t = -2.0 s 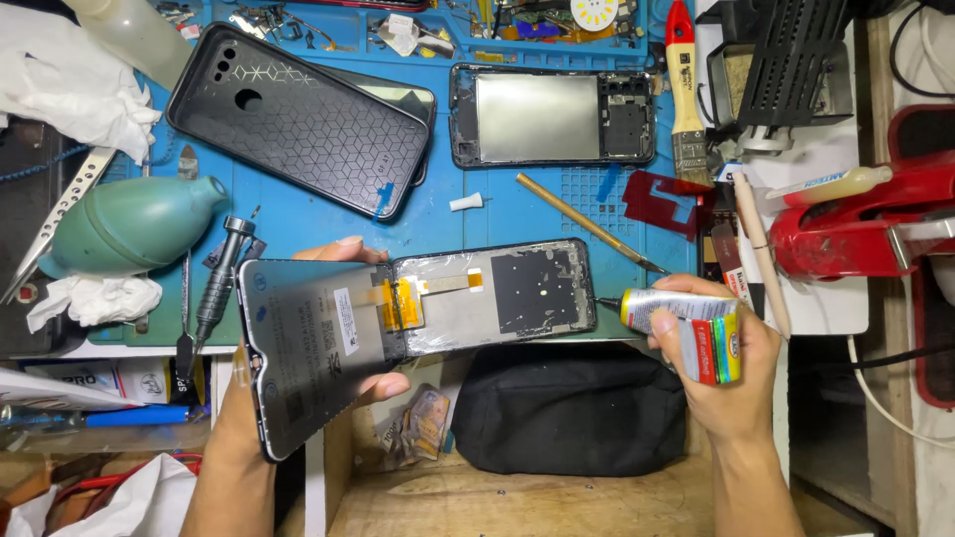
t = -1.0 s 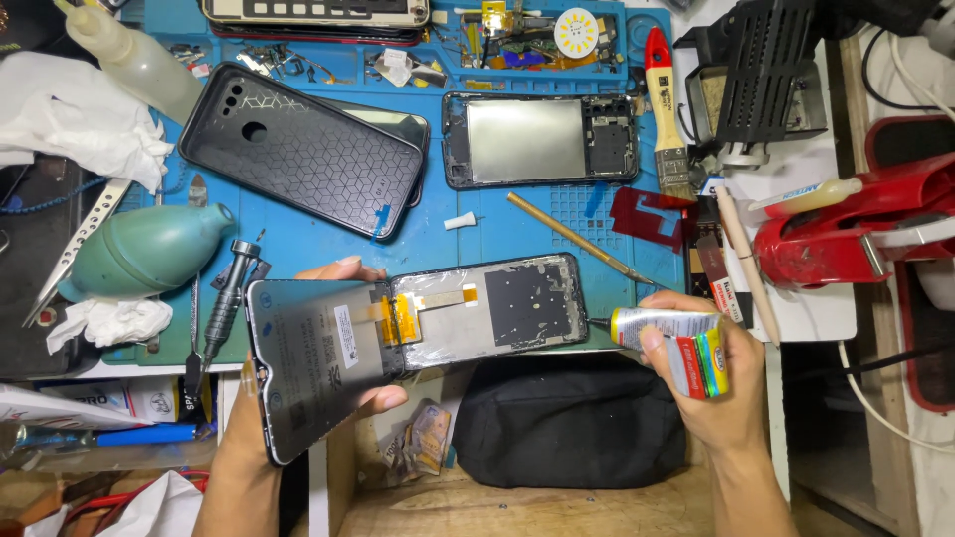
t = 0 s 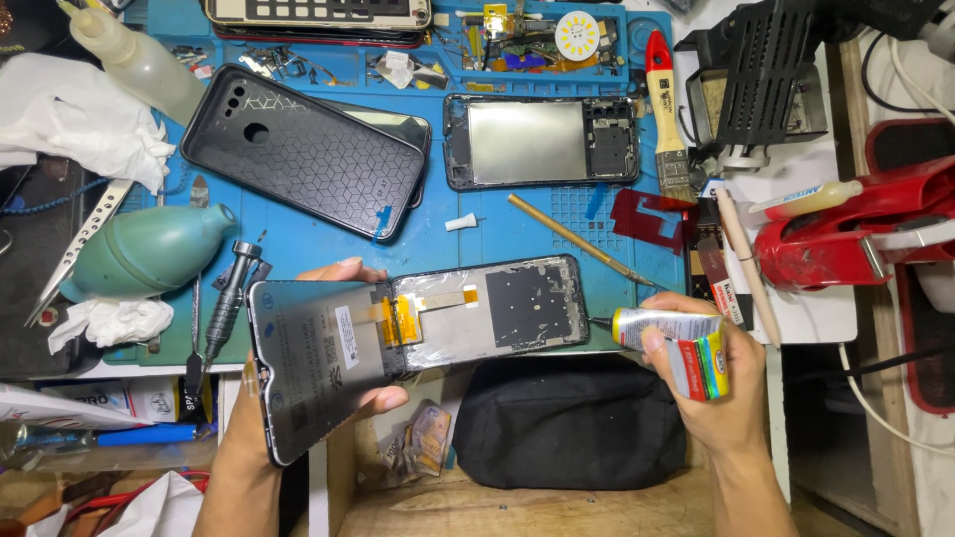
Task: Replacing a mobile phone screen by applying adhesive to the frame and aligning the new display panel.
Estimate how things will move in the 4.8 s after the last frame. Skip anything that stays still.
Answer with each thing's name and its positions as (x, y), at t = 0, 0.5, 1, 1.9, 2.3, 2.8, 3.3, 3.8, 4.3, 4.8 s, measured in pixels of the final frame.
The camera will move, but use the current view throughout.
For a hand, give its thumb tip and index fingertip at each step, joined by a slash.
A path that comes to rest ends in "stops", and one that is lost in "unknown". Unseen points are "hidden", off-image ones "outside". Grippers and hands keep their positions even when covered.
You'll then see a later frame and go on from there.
glue tube with black nozzle: (679, 342) (678, 336) (676, 336) (679, 344) (680, 347) (683, 350) (684, 355) (684, 353) (679, 351) (783, 335)
right hand: (646, 336)/(650, 314) (645, 330)/(651, 308) (644, 332)/(650, 311) (645, 339)/(649, 317) (646, 343)/(650, 321) (650, 344)/(652, 322) (650, 349)/(651, 327) (650, 348)/(654, 323) (647, 346)/(651, 325) (761, 325)/(775, 298)

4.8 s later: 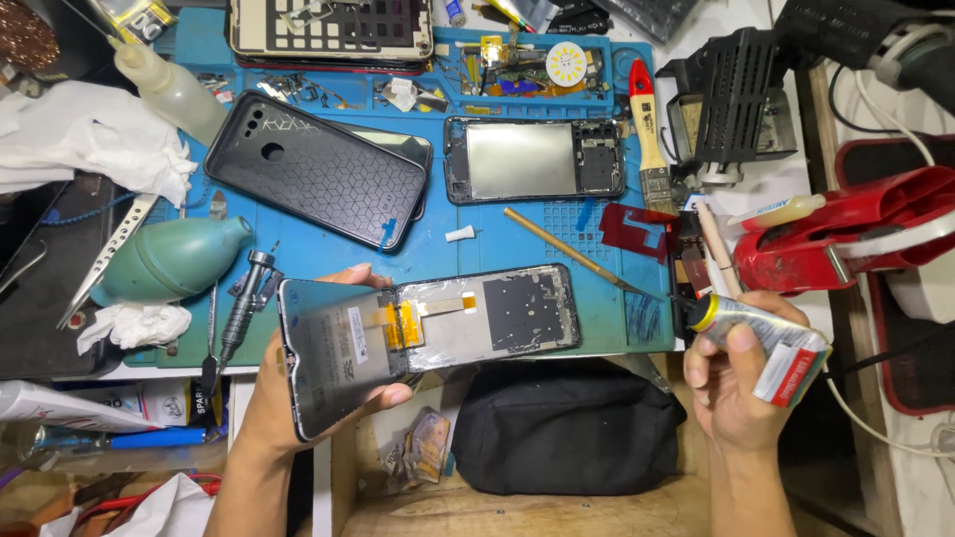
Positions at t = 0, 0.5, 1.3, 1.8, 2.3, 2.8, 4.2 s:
glue tube with black nozzle: (761, 337) outside (676, 518) (666, 485) (792, 458) (794, 357) outside
new display panel with gold logo: (337, 352) (344, 323) (356, 318) (356, 322) (349, 319) (347, 322) (340, 323)
phone frame with silver and black interior: (488, 315) (485, 317) (473, 335) stops
left hand: (400, 398)/(360, 275) (407, 387)/(375, 269) (395, 394)/(359, 262) stops
right hand: (740, 328)/(753, 304) (953, 423)/(924, 342) (673, 469)/(662, 459) (670, 442)/(657, 391) (795, 454)/(747, 367) (776, 402)/(736, 332) outside/(735, 437)

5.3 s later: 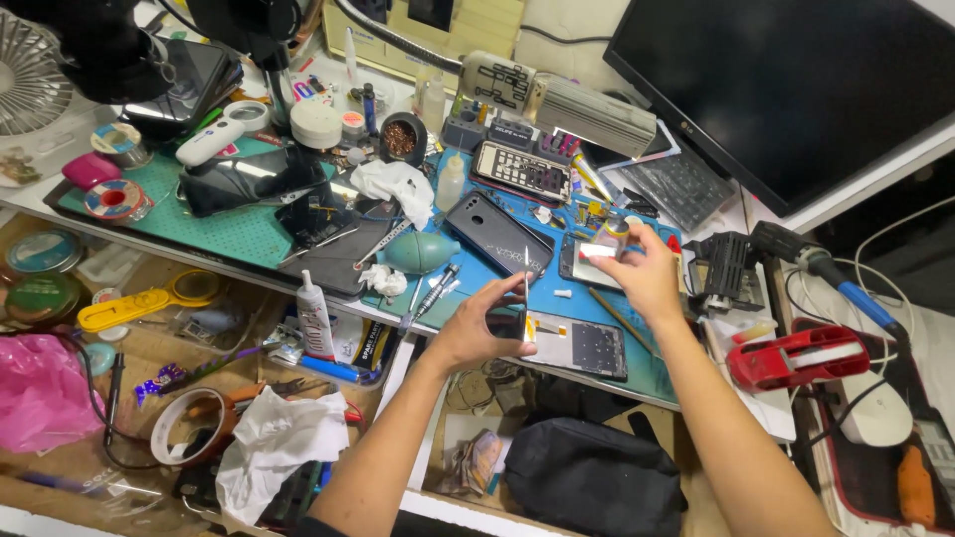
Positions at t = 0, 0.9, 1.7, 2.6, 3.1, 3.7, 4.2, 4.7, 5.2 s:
glue tube with black nozzle: (606, 239) (549, 199) stops
new display panel with gold logo: (512, 307) (515, 312) (517, 309) (519, 312) (519, 310) (562, 303) (625, 304) (636, 325) (625, 340)
left hand: (533, 357)/(525, 274) (535, 358)/(529, 274) (536, 357)/(532, 274) (537, 357)/(528, 276) (542, 359)/(534, 276) (568, 358)/(569, 273) (597, 357)/(613, 282) (593, 363)/(620, 263) (583, 367)/(625, 271)
right hand: (587, 262)/(614, 229) (539, 219)/(557, 188) (557, 205)/(564, 196) (589, 202)/(603, 190) (687, 333)/(679, 317) (685, 349)/(724, 324) (703, 360)/(749, 339) (654, 359)/(759, 325) (621, 379)/(685, 299)

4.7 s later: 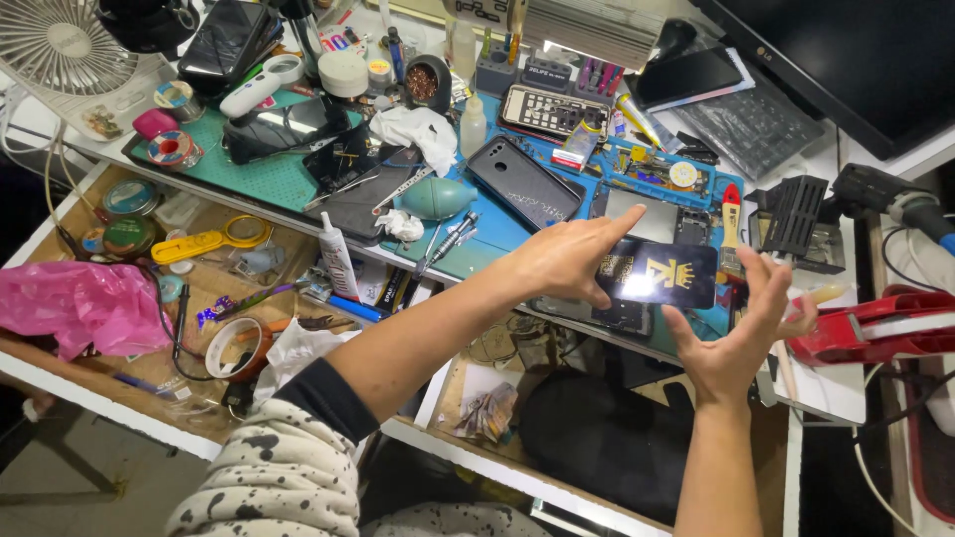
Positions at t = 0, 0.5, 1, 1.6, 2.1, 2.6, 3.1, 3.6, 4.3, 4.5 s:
new display panel with gold logo: (657, 273) (644, 290) (650, 297) (640, 293) (648, 292) (641, 293) (639, 297) stops
left hand: (606, 312)/(643, 204) (598, 317)/(650, 214) (603, 320)/(669, 230) (555, 266)/(564, 176) (508, 267)/(508, 269) (544, 316)/(540, 282) (540, 314)/(538, 281) (539, 315)/(536, 279) (531, 315)/(537, 290) (534, 317)/(538, 304)
right hand: (667, 308)/(788, 268) (638, 332)/(714, 244) (639, 330)/(698, 248) (640, 333)/(700, 251) (652, 328)/(711, 250) (645, 328)/(705, 252) (642, 333)/(702, 256) stops

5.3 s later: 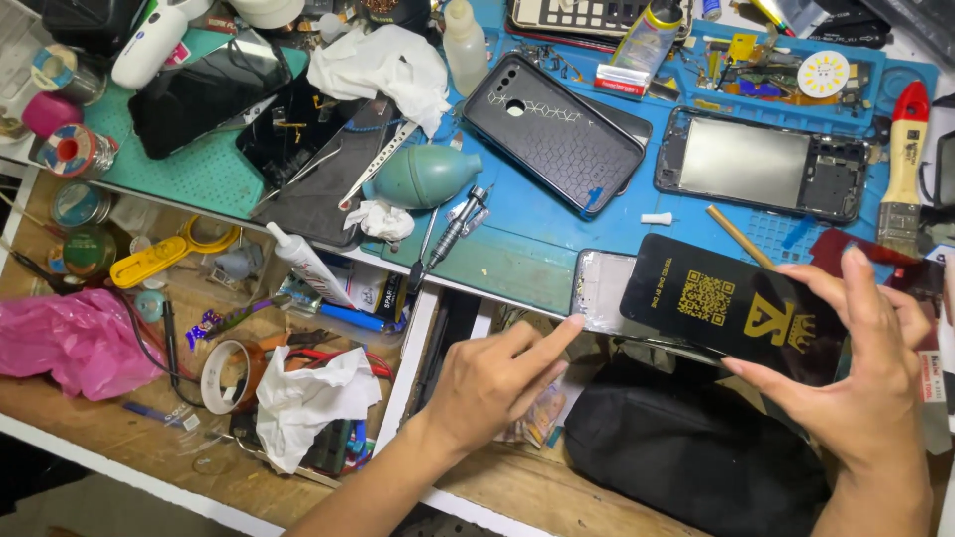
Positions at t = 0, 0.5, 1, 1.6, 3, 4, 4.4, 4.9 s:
left hand: (560, 358)/(577, 318) (578, 320)/(566, 320) (564, 330)/(562, 325) (567, 417)/(583, 418) (536, 488)/(531, 474) (601, 473)/(558, 464) (582, 484)/(531, 457) (589, 462)/(563, 447)
right hand: (737, 360)/(858, 252) (736, 358)/(858, 248) (738, 357)/(859, 248) (747, 355)/(865, 245) (751, 368)/(876, 250) (737, 359)/(871, 255) (741, 354)/(806, 258) (751, 348)/(867, 235)

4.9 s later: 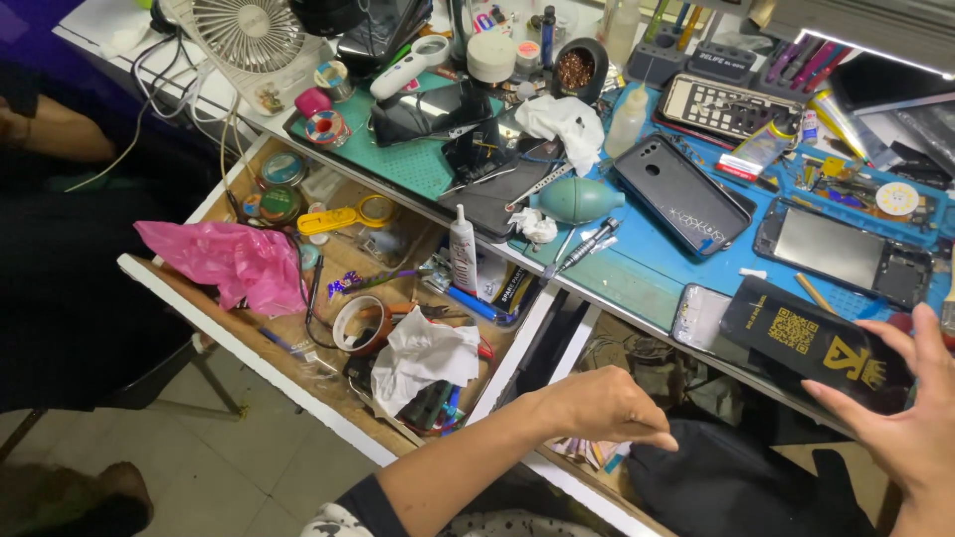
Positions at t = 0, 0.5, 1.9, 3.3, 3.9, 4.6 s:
left hand: (669, 449)/(642, 439) (670, 432)/(660, 424) (393, 231)/(405, 247) (332, 195)/(344, 229) (411, 195)/(430, 221) (464, 232)/(475, 246)
right hand: (818, 389)/(926, 301) (815, 387)/(869, 327) (821, 391)/(929, 305) (817, 396)/(931, 311) (813, 396)/(925, 316) (822, 390)/(940, 314)

